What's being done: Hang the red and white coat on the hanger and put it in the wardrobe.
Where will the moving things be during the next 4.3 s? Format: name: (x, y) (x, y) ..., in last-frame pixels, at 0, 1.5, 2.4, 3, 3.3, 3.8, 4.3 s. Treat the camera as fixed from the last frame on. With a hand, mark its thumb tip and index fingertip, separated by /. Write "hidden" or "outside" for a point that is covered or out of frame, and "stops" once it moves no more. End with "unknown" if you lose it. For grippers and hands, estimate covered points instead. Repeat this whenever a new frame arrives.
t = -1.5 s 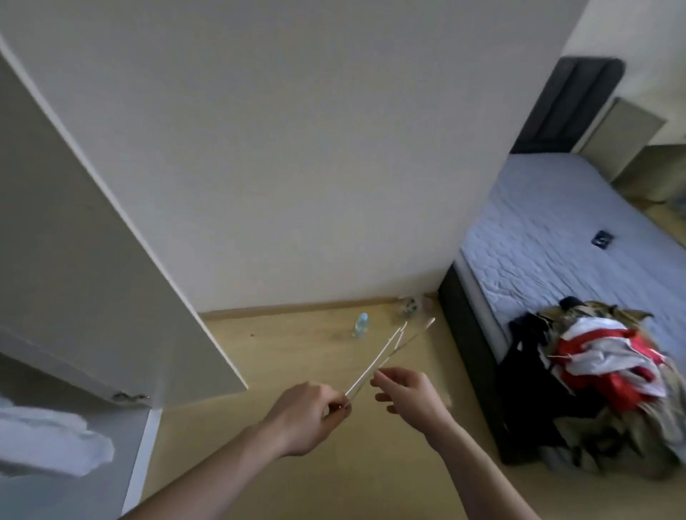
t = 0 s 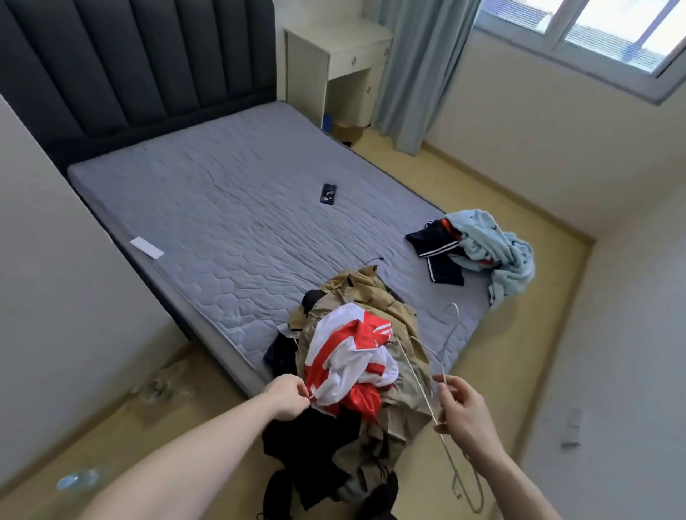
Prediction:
white wire hanger: (437, 402) (412, 314) (297, 355) (179, 401) (207, 397) (233, 358) (191, 317)
red and white jacket: (348, 359) (360, 347) (234, 457) (268, 481) (295, 444) (275, 451) (235, 476)
left hand: (309, 401)/(310, 402) (329, 356)/(323, 357) (117, 469)/(93, 452) outside (288, 472)/(287, 467) (308, 478)/(306, 492) outside
right hand: (441, 385)/(431, 381) (416, 320)/(411, 318) (283, 380)/(304, 369) (194, 436)/(228, 418) (210, 431)/(252, 415) (235, 400)/(268, 392) (184, 371)/(238, 360)

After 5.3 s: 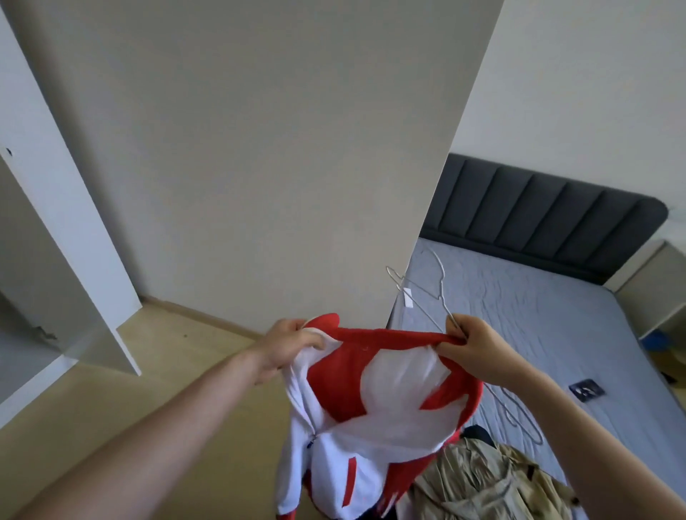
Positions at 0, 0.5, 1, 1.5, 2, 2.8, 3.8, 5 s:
white wire hanger: (447, 316) (395, 347) (376, 325) (377, 341) (373, 329) (377, 308) (352, 270) (340, 248)
red and white jacket: (370, 413) (266, 385) (269, 352) (276, 367) (304, 357) (302, 358) (270, 333) (319, 333)
left hand: (325, 348)/(329, 344) (279, 304)/(267, 301) (278, 269)/(254, 258) (285, 277)/(263, 270) (327, 285)/(306, 278) (317, 242)/(291, 243) (290, 205)/(287, 210) (284, 245)/(268, 259)
right hand: (437, 347)/(463, 338) (410, 341)/(399, 365) (387, 321)/(376, 351) (389, 334)/(383, 369) (384, 317)/(375, 353) (445, 310)/(404, 320) (318, 399)/(324, 401) (356, 314)/(351, 301)

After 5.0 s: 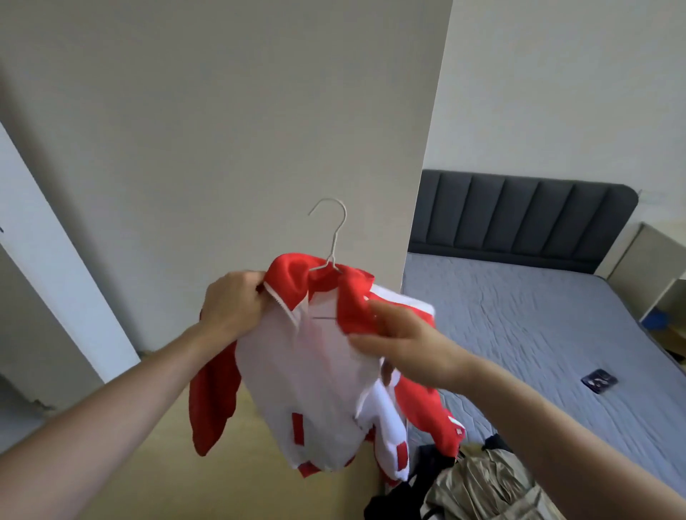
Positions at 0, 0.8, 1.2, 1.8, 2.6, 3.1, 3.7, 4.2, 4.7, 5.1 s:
white wire hanger: (330, 279) (350, 276) (393, 289) (394, 289) (458, 358) (544, 455) outside outside stops
red and white jacket: (322, 365) (340, 394) (355, 389) (356, 366) (416, 430) (498, 510) outside outside stops
left hand: (277, 284)/(263, 299) (345, 294)/(344, 294) (317, 422)/(321, 412) (349, 399)/(349, 410) (366, 422)/(360, 441) (433, 481)/(432, 491) outside outside outside outside
right hand: (353, 341)/(346, 329) (373, 308)/(384, 328) (408, 318)/(418, 341) (414, 312)/(406, 323) (489, 385)/(485, 398) (554, 486)/(549, 500) outside outside outside outside

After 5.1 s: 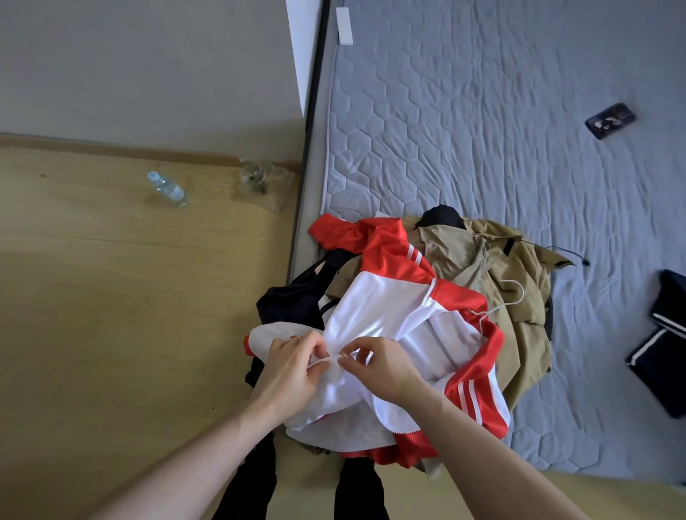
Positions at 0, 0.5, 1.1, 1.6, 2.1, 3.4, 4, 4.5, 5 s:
left hand: (324, 360)/(322, 360) (330, 354)/(321, 349) (326, 361)/(322, 358) (291, 354)/(291, 348) (326, 349)/(342, 334) unknown
right hand: (341, 356)/(342, 357) (363, 345)/(364, 358) (389, 354)/(376, 355) (491, 336)/(494, 335) (473, 351)/(469, 364) unknown

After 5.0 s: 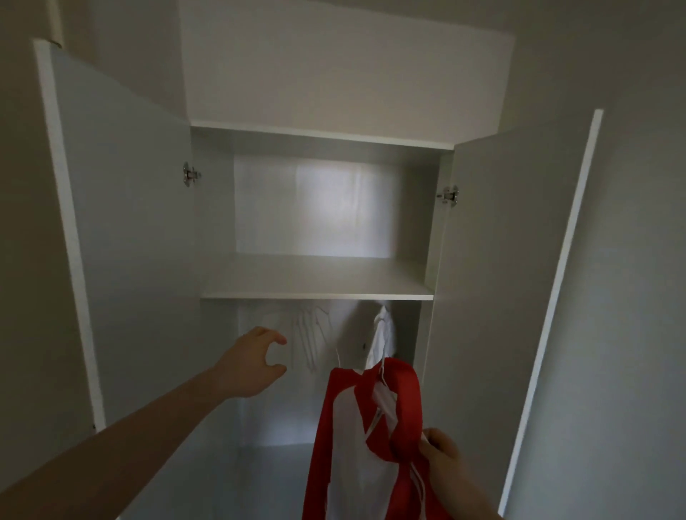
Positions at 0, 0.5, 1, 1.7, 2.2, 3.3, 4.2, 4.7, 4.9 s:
white wire hanger: (383, 383) (365, 346) (372, 334) (362, 317) hidden hidden hidden hidden hidden
red and white jacket: (370, 445) (353, 400) (363, 380) (357, 373) (343, 369) (345, 365) (337, 377) stops
white wire hanger: hidden hidden hidden hidden hidden hidden (328, 344) (337, 345) (344, 345)
left hand: (284, 368)/(284, 342) (289, 309)/(292, 288) (311, 281)/(308, 270) (313, 290)/(303, 285) stops
right hand: (415, 446)/(408, 454) (379, 388)/(371, 391) (384, 370)/(377, 370) (367, 354)/(364, 357) (360, 332)/(356, 331) (346, 341)/(347, 334) (336, 350)/(332, 353) (340, 361)/(337, 365) (349, 371)/(344, 371)

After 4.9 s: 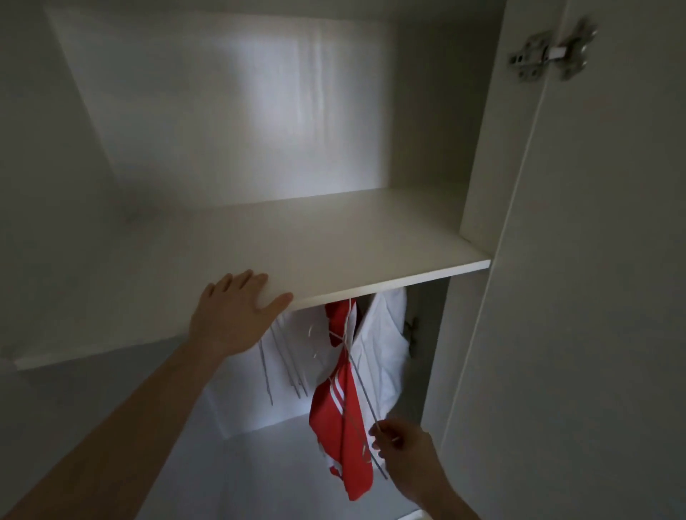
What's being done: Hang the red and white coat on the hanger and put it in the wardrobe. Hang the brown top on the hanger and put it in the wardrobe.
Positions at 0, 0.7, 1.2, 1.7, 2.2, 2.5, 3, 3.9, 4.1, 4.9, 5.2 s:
white wire hanger: (357, 381) outside hidden hidden hidden hidden hidden hidden hidden hidden hidden
left hand: (287, 296)/(264, 274) outside/(481, 493) unknown
right hand: (377, 431)/(369, 440) outside unknown

